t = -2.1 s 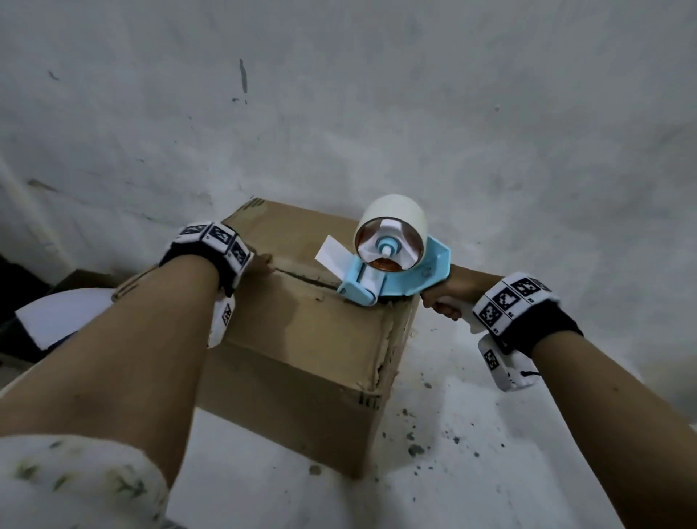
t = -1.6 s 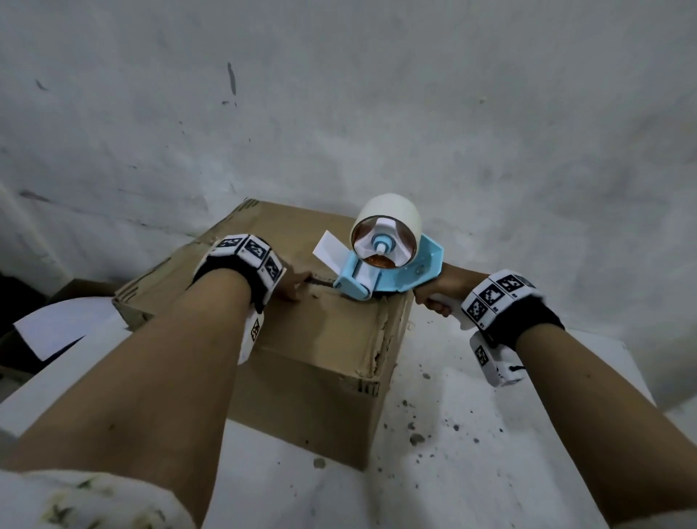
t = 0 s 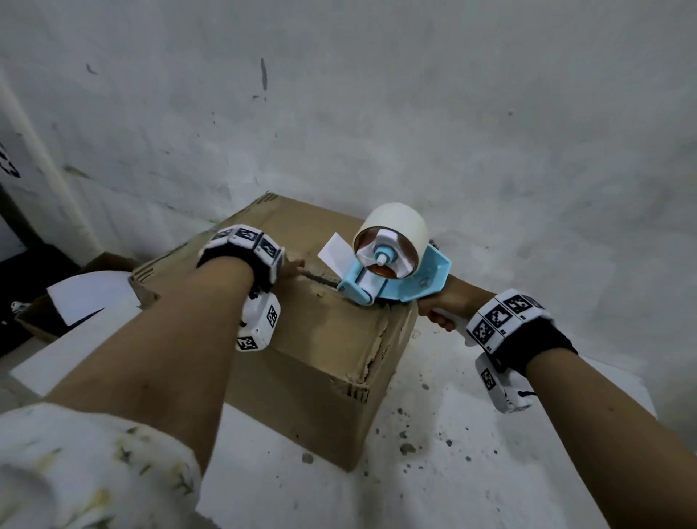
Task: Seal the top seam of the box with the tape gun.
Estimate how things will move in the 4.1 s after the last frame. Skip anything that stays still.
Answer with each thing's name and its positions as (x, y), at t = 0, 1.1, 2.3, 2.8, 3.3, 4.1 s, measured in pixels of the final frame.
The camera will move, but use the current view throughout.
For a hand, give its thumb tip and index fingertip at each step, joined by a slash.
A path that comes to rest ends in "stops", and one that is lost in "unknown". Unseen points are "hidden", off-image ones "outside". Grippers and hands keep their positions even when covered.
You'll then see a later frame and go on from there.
blue and white tape gun: (392, 273) (470, 307) (532, 319) (483, 331) (471, 320) (409, 243)
left hand: (297, 268)/(283, 264) (391, 312)/(365, 283) (425, 330)/(427, 290) (415, 327)/(414, 274) (408, 315)/(407, 268) (403, 301)/(399, 272)
right hand: (424, 311)/(424, 301) (500, 353)/(510, 346) (545, 371)/(558, 359) (483, 377)/(503, 368) (468, 366)/(491, 363) (409, 273)/(416, 263)

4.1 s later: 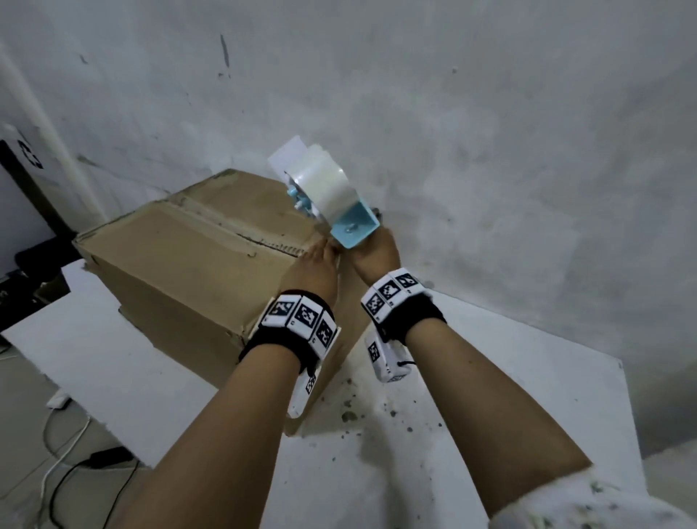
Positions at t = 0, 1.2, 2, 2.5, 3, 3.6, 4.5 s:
blue and white tape gun: (332, 205) (341, 202) (338, 204) (340, 195) (311, 184) (254, 183) (297, 188)
left hand: (326, 265)/(330, 236) (341, 251)/(329, 238) unknown
right hand: (328, 234)/(346, 227) (326, 235)/(344, 230) (328, 239)/(355, 225) (325, 244)/(348, 232) (320, 237)/(321, 227) (244, 255)/(223, 252) (271, 249)/(246, 244)

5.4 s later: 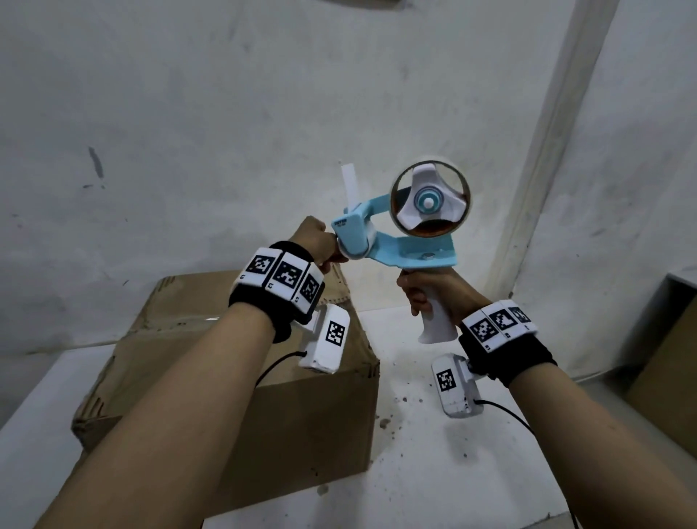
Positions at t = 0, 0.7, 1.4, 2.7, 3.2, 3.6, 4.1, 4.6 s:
blue and white tape gun: (409, 235) (426, 221) (408, 216) (425, 226) (401, 237) (412, 217) (413, 212) (390, 218)
left hand: (337, 251)/(331, 239) (387, 226)/(369, 219) (359, 215)/(355, 218) (370, 233)/(359, 214) (346, 236)/(346, 235) (325, 221)/(320, 208) (322, 220)/(318, 215) (324, 219)/(327, 210)
right hand: (399, 281)/(406, 283) (400, 240)/(405, 259) (381, 240)/(391, 260) (397, 248)/(409, 262) (373, 256)/(387, 270) (387, 239)/(401, 253) (391, 236)/(401, 251) (369, 236)/(381, 252)

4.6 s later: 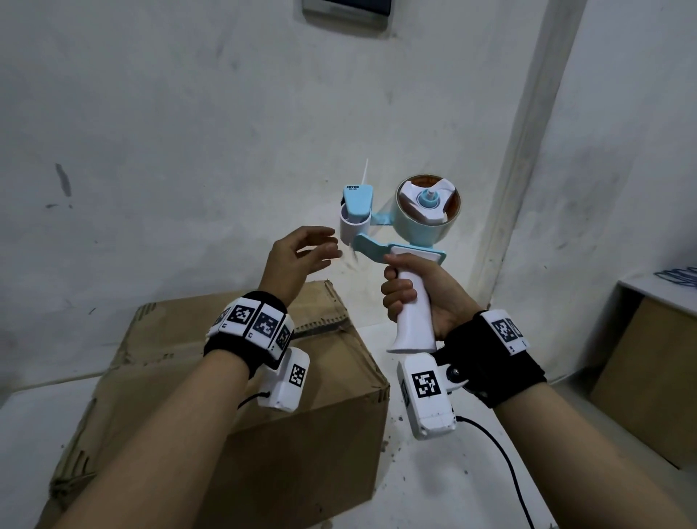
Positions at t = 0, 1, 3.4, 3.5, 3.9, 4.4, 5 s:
blue and white tape gun: (405, 240) (375, 226) (348, 258) (349, 257) (354, 251) (363, 234) (373, 229)
left hand: (331, 240)/(333, 231) (325, 249)/(335, 252) unknown
right hand: (384, 258)/(397, 274) (356, 253)/(369, 265) (339, 280)/(350, 284) (341, 279)/(351, 284) (346, 273)/(357, 278) (350, 247)/(357, 254) (360, 236)/(364, 245)

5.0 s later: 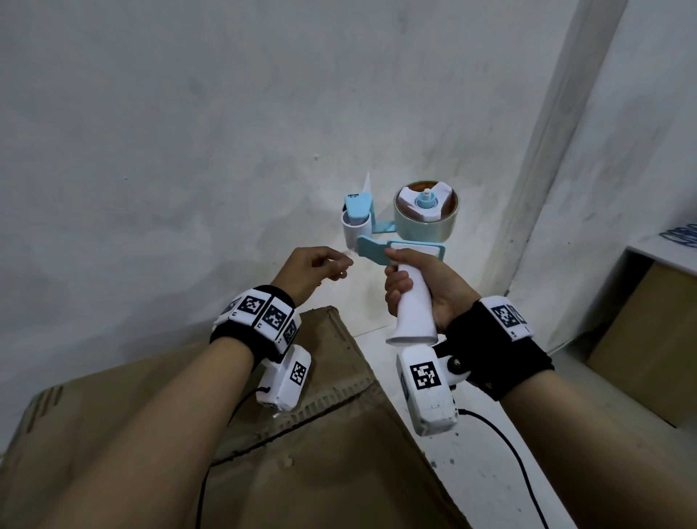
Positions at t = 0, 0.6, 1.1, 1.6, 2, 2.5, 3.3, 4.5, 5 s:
blue and white tape gun: (405, 242) (380, 245) (405, 237) (406, 240) (418, 241) (377, 260) (377, 241) (365, 285) (378, 301)
left hand: (341, 256)/(348, 258) (326, 269)/(321, 264) (352, 274)/(351, 274) (311, 278)/(310, 291) (359, 282)/(340, 256) (317, 290)/(321, 283) (333, 272)/(325, 264) unknown
right hand: (384, 252)/(394, 269) (360, 273)/(374, 283) (383, 251)/(391, 257) (396, 273)/(411, 279) (396, 269)/(411, 278) (366, 302)/(385, 306) (358, 279)/(371, 285) (348, 316)/(362, 327) (369, 339)/(376, 349)

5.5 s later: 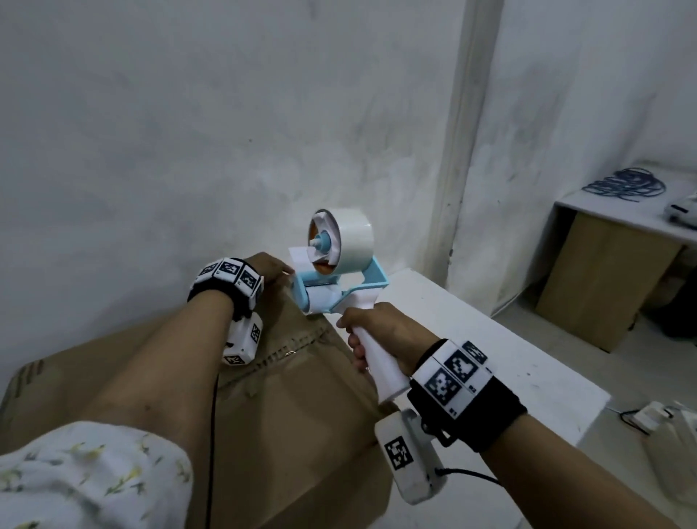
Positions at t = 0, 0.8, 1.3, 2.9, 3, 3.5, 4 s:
blue and white tape gun: (342, 281) (356, 291) (385, 318) (453, 379) (459, 383) (481, 410) (507, 413)
left hand: (277, 275)/(280, 269) (295, 298)/(294, 271) (301, 281)/(284, 265) (340, 313)/(334, 277) (346, 329)/(339, 283) (388, 453)/(371, 358) (408, 450)/(386, 356)
right hand: (338, 325)/(347, 336) (365, 335)/(374, 347) (388, 366)/(401, 379) (452, 443)/(469, 465) (458, 456)/(476, 471) (470, 477)/(505, 506) (500, 486)/(534, 516)

